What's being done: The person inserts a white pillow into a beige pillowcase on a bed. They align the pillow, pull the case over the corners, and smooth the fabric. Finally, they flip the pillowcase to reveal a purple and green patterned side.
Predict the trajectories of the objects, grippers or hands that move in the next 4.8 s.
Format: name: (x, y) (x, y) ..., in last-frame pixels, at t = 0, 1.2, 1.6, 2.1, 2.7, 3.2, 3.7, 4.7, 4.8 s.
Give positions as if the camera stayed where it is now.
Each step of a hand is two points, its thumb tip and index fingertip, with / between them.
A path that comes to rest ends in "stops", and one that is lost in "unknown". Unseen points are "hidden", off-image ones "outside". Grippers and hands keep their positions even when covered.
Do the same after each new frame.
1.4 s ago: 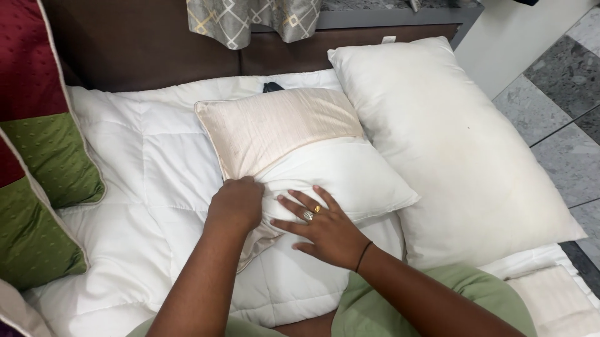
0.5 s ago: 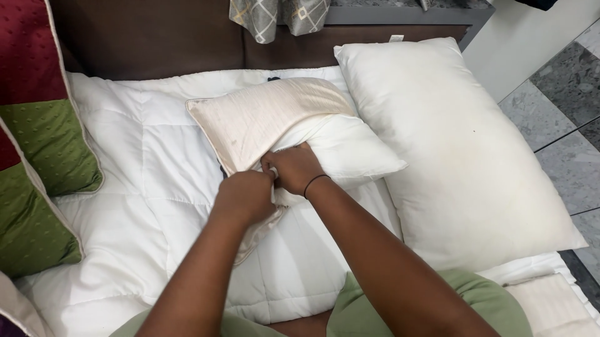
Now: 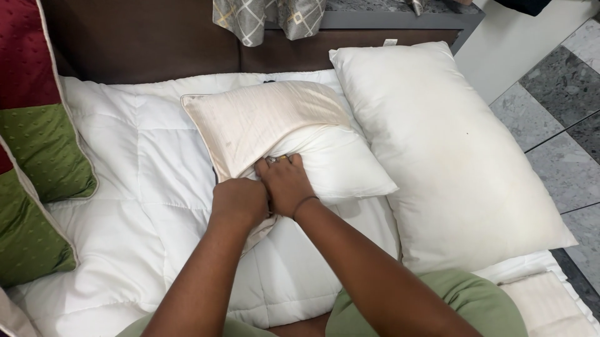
beige satin pillowcase: (258, 122) (247, 113) (251, 113) (249, 118) (251, 116) (256, 117) (261, 116) (268, 130) (269, 127)
small white pillow insert: (328, 161) (285, 141) (279, 144) (287, 152) (281, 155) (281, 155) (299, 160) (296, 170) (293, 165)
left hand: (261, 209)/(254, 207) (297, 218)/(295, 184) (296, 212)/(288, 200) (306, 211)/(306, 205) (303, 223)/(304, 204) (327, 232)/(344, 209) (337, 231)/(333, 206) (345, 233)/(361, 220) (331, 214)/(342, 200)
right hand: (264, 195)/(262, 175) (289, 155)/(278, 154) (285, 165)/(274, 159) (299, 189)/(283, 181) (323, 172)/(298, 163) (312, 177)/(297, 169) (360, 194)/(363, 164) (350, 203)/(353, 200) (350, 203)/(354, 199)

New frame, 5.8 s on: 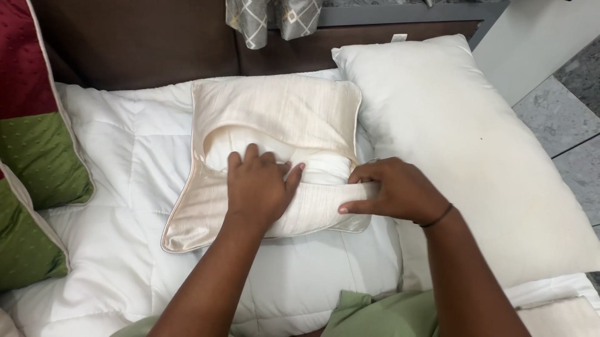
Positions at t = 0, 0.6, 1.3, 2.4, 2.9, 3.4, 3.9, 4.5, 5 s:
beige satin pillowcase: (281, 136) (268, 143) (274, 160) (290, 191) (283, 211) (283, 160) (276, 184) (274, 165) (290, 209)
small white pillow insert: (281, 154) (291, 179) (279, 187) hidden (330, 186) (331, 173) (327, 175) (322, 178) (336, 179)
left hand: (300, 166)/(283, 171) (336, 246)/(339, 213) (349, 225)/(344, 210) (295, 173)/(283, 175) (302, 196)/(285, 182) (315, 190)/(304, 187) (269, 153)/(260, 172) (314, 195)/(301, 196) (302, 178)/(289, 186)
right hand: (340, 216)/(353, 188) (371, 234)/(361, 223) (370, 197)/(365, 196) (353, 169)/(364, 171) (362, 230)/(362, 199) (364, 222)/(381, 217) (351, 228)/(364, 190) (395, 239)/(389, 229) (366, 246)/(374, 255)

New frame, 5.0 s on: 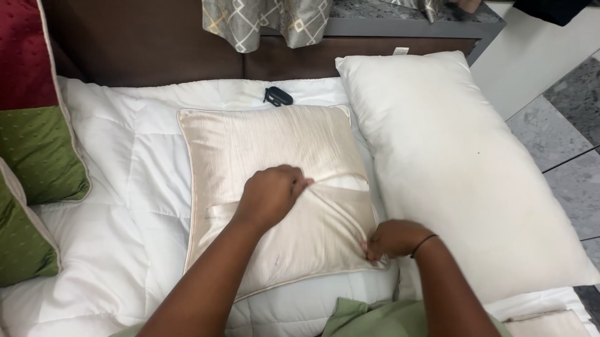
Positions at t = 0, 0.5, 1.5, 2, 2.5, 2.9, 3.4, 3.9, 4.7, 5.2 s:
beige satin pillowcase: (295, 211) (288, 206) (301, 221) (303, 203) (279, 157) (300, 234) (277, 215) (275, 223) (251, 203) (249, 211)
small white pillow insert: (342, 183) (326, 175) (331, 185) (332, 192) (334, 197) (335, 202) (273, 205) (266, 211) (234, 223) (243, 226)
left hand: (311, 181)/(297, 188) (301, 198)/(283, 193) (322, 190)/(323, 163) (283, 207)/(292, 209) (329, 207)/(312, 204) (320, 181)/(325, 174) (377, 165)/(360, 145) (351, 183)/(326, 151) (331, 205)/(340, 191) (334, 211)/(331, 177)
right hand: (368, 252)/(375, 261) (362, 243)/(360, 209) (357, 204)/(360, 197) (379, 184)/(385, 183) (370, 174)/(371, 161) (361, 184)/(352, 188) (376, 168)/(371, 176) (358, 176)/(359, 183) (353, 171)/(339, 186) (366, 172)/(375, 180)

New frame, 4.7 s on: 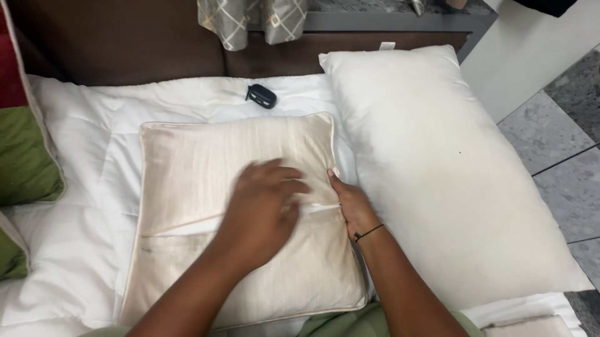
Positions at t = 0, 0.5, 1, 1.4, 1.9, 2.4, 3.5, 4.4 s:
beige satin pillowcase: (220, 206) (220, 214) (260, 261) (250, 184) (264, 212) (279, 217) (270, 230) (273, 256)
small white pillow insert: (202, 227) (214, 229) (290, 220) (277, 231) (279, 229) (282, 230) hidden (280, 223)
left hand: (295, 208)/(305, 193) (301, 213)/(299, 179) (291, 242)/(285, 215) (270, 265)/(275, 224) (257, 274)/(257, 218) (267, 266)/(273, 231) (267, 227)/(254, 222) (289, 247)/(280, 177)
right hand: (328, 172)/(317, 187) (342, 173)/(351, 180) (287, 223)/(280, 183) (282, 231)/(274, 197) (289, 269)/(273, 214) (286, 246)/(308, 233) (322, 206)/(344, 214) (299, 217)/(294, 212)

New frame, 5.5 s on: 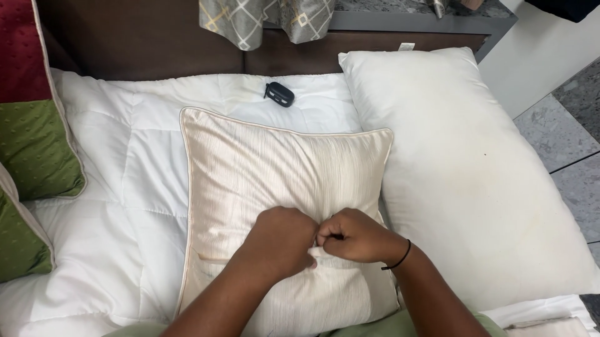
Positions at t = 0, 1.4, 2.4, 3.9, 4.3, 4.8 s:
beige satin pillowcase: (291, 201) (287, 234) (295, 221) (292, 214) (287, 218) (285, 220)
left hand: (310, 269)/(303, 251) (231, 286)/(233, 281) (291, 246)/(273, 239) (280, 190)/(272, 185) (284, 207)/(256, 194) (254, 225)/(189, 161)
right hand: (326, 246)/(327, 252) (372, 253)/(370, 248) (347, 236)/(352, 230) (354, 200)/(364, 214) (344, 189)/(360, 199) (334, 193)/(358, 173)

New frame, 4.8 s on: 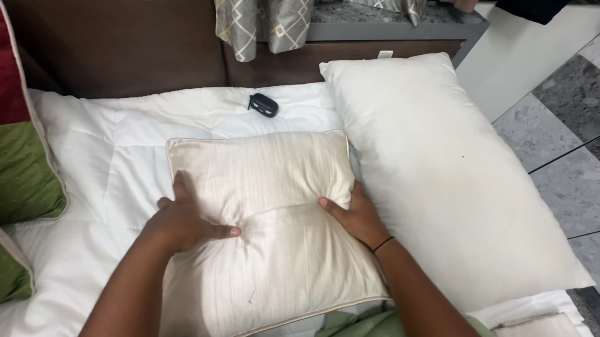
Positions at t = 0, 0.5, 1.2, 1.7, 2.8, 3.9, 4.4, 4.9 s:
beige satin pillowcase: (272, 229) (275, 220) (278, 230) (281, 237) (288, 229) (284, 221) (279, 215) (272, 215)
left hand: (240, 236)/(173, 175) (260, 214)/(212, 153) (292, 206)/(280, 193) (296, 214)/(293, 192) (294, 218)/(279, 204) (287, 187)/(281, 185) (284, 192)/(258, 158) (275, 180)/(250, 148)
right hand: (319, 200)/(343, 179) (343, 176)/(349, 189) (295, 235)/(303, 200) (299, 219)/(307, 208) (312, 190)/(321, 191) (308, 214)/(317, 175) (304, 192)/(320, 160) (296, 200)/(305, 163)

